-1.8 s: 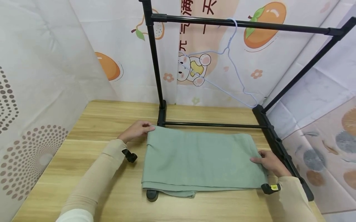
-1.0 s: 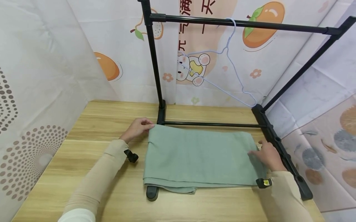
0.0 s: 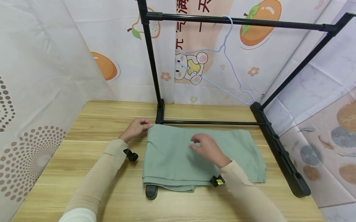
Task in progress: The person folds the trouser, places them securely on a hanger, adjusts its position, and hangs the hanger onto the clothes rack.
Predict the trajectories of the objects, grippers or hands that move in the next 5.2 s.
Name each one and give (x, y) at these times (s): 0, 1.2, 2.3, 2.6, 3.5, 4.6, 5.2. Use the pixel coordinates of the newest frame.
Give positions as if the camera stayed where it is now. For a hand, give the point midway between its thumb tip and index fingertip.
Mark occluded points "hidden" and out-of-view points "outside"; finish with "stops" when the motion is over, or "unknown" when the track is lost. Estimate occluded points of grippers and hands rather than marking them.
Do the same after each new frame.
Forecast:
left hand: (150, 125) (150, 125) (150, 125) (153, 125) (151, 137) (149, 136) (148, 149)
right hand: (189, 145) (147, 178) (147, 184) (147, 181) (199, 149) (247, 140) (250, 152)

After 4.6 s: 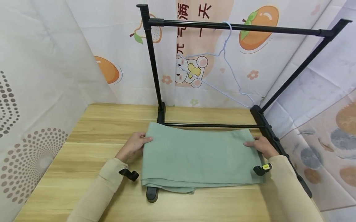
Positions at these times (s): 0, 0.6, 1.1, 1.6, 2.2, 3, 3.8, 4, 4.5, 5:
left hand: (149, 138) (148, 152) (148, 165) (145, 162) (149, 130) (147, 144) (147, 148) (146, 147) (146, 146) (145, 142)
right hand: (248, 143) (251, 154) (253, 162) (256, 163) (248, 145) (243, 143) (217, 159) (216, 159) (216, 158) (213, 156)

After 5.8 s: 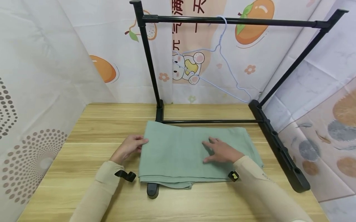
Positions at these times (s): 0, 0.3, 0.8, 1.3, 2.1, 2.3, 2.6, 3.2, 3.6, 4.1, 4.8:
light blue wire hanger: (215, 66) (215, 66) (215, 66) (215, 66) (215, 66) (216, 66) (215, 66) (217, 66) (223, 63) (227, 65) (219, 101)
right hand: (202, 152) (204, 139) (211, 107) (221, 81) (221, 50) (217, 49) (212, 48) (217, 44) (222, 40) (226, 45) (220, 84)

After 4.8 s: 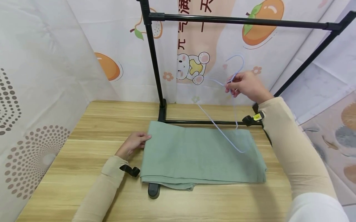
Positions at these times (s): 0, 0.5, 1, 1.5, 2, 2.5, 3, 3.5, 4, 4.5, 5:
green trousers: (201, 155) (200, 155) (200, 154) (200, 155) (200, 155) (201, 156) (202, 156) (207, 157) stops
light blue wire hanger: (224, 102) (211, 122) (200, 137) (187, 146) (182, 147) (179, 150) (179, 150) (178, 150) stops
left hand: (149, 139) (148, 138) (148, 141) (147, 142) (147, 142) (148, 143) (152, 141) (167, 147) (172, 174) (167, 141) (170, 144)
right hand: (226, 85) (215, 107) (209, 121) (197, 131) (191, 135) (188, 139) (187, 139) (184, 139) (184, 140) (184, 141) (179, 140)

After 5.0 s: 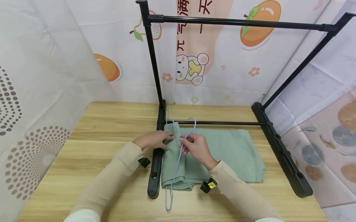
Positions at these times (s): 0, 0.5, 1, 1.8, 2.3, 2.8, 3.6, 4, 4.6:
light blue wire hanger: (175, 152) (175, 152) (176, 153) (177, 152) (174, 154) (171, 155) (164, 154) (161, 155) (158, 155)
left hand: (169, 144) (166, 129) (171, 130) (170, 137) (166, 130) (162, 125) (157, 126) stops
right hand: (179, 140) (178, 141) (180, 141) (182, 143) (173, 153) (167, 156) (155, 159) (152, 162) (168, 147)

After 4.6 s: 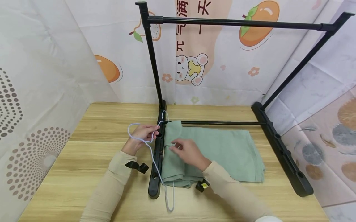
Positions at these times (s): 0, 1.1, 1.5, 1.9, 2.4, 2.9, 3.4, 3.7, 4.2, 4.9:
green trousers: (211, 155) (211, 154) (209, 152) (199, 149) (192, 147) (199, 151) (196, 157) (197, 157) (200, 157) (201, 157)
left hand: (156, 128) (155, 124) (161, 123) (162, 124) (157, 123) (156, 123) (158, 124) (159, 124) stops
right hand: (168, 147) (174, 145) (170, 141) (170, 133) (197, 124) (222, 136) (221, 154) (217, 139) (222, 141) (226, 159)

